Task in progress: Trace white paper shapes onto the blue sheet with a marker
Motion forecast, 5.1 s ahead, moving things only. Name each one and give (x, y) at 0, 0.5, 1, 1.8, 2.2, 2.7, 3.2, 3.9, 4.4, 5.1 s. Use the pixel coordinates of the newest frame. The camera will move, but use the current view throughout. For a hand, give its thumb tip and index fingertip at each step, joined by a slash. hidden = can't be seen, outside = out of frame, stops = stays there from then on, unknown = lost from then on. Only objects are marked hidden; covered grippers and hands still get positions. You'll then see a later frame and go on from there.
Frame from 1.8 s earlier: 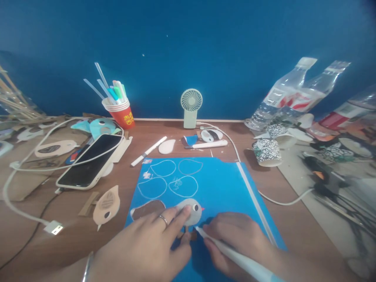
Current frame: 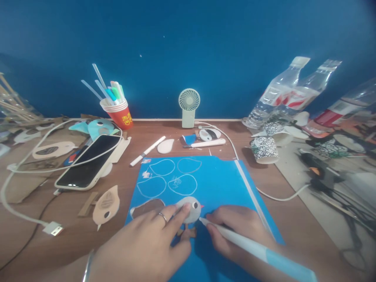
white and light blue marker: (253, 248) (253, 246) (254, 239) (253, 224) (254, 224) (254, 226) (253, 222) (258, 222) (255, 230) (256, 229)
left hand: (170, 250)/(191, 236) (166, 249)/(190, 237) (163, 245)/(191, 237) (155, 246)/(188, 237) (159, 246)/(187, 235) (163, 250)/(188, 237) (165, 249)/(189, 234) (164, 245)/(190, 233) (168, 242)/(189, 234) (168, 244)/(190, 235)
right hand: (212, 225)/(211, 231) (211, 224)/(212, 231) (212, 220)/(214, 228) (214, 211)/(215, 220) (214, 213)/(216, 221) (215, 216)/(217, 224) (214, 211)/(215, 219) (217, 211)/(219, 221) (214, 217)/(214, 224) (214, 215)/(216, 224)

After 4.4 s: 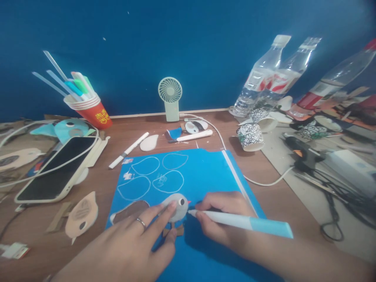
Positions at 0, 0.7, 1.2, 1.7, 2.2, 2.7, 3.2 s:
white and light blue marker: (241, 222) (241, 221) (240, 219) (240, 220) (241, 220) (240, 218) (245, 213)
left hand: (153, 247)/(176, 234) (154, 249)/(177, 235) (150, 249)/(177, 236) (155, 250)/(175, 235) (156, 249)/(176, 235) (157, 248)/(175, 234) (157, 254)/(177, 234)
right hand: (200, 214)/(200, 221) (200, 212)/(202, 220) (200, 210)/(201, 219) (200, 211)/(199, 218) (199, 212)/(200, 219) (200, 207)/(201, 215) (202, 206)/(204, 215)

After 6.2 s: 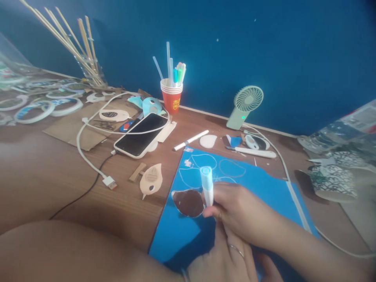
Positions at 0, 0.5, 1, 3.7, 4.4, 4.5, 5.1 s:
white and light blue marker: (207, 186) (214, 178) (219, 169) (213, 207) (198, 210) (201, 203) (187, 243)
left hand: (256, 274)/(261, 249) (251, 258)/(247, 232) (244, 249)/(235, 231) (249, 267)/(239, 251) (250, 266)/(252, 270) (254, 269)/(249, 260) (252, 268)/(243, 254)
right hand: (205, 214)/(202, 211) (202, 200)/(207, 205) (206, 192)/(210, 197) (216, 237)/(219, 226) (207, 240)/(215, 229) (210, 238)/(217, 226) (207, 248)/(221, 239)

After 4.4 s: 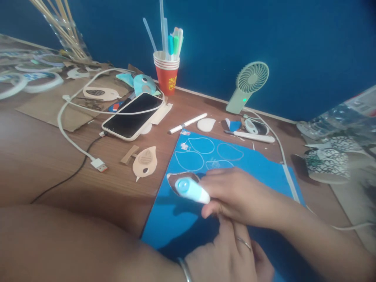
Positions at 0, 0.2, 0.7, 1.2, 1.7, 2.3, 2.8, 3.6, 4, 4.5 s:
white and light blue marker: (193, 190) (196, 184) (181, 223) (254, 138) (244, 171) (213, 176) (199, 178) (289, 133) outside (289, 263)
left hand: (242, 241)/(244, 245) (245, 244)/(241, 236) (244, 243)/(236, 231) (241, 237)/(237, 219) (226, 230)/(231, 225) (239, 239)/(245, 234) (237, 240)/(244, 236) (232, 225)/(245, 222) (216, 189)/(242, 195) (214, 190)/(234, 198)
right hand: (202, 219)/(210, 208) (205, 216)/(212, 206) (201, 226)/(216, 217) (229, 164)/(223, 169) (213, 188)/(223, 196) (201, 200)/(197, 194) (200, 204)/(203, 199) (259, 136)/(253, 151) (308, 123)/(304, 132) (250, 228)/(251, 235)

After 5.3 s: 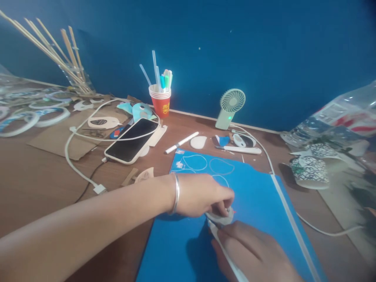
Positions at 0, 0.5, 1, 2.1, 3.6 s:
white and light blue marker: (230, 260) (228, 262) (218, 249) (219, 261) (241, 260)
right hand: (224, 239)/(222, 252) (224, 240)/(226, 259) (219, 249)/(214, 247) (219, 241)/(219, 255) (233, 239)/(240, 264)

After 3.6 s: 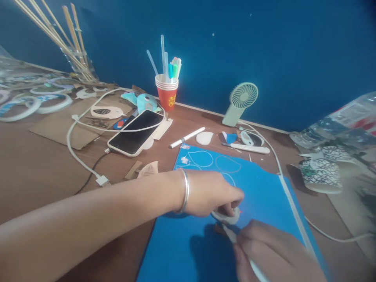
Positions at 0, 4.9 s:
white and light blue marker: (250, 262) (321, 250)
right hand: (242, 240)/(248, 266) (275, 226)/(285, 247)

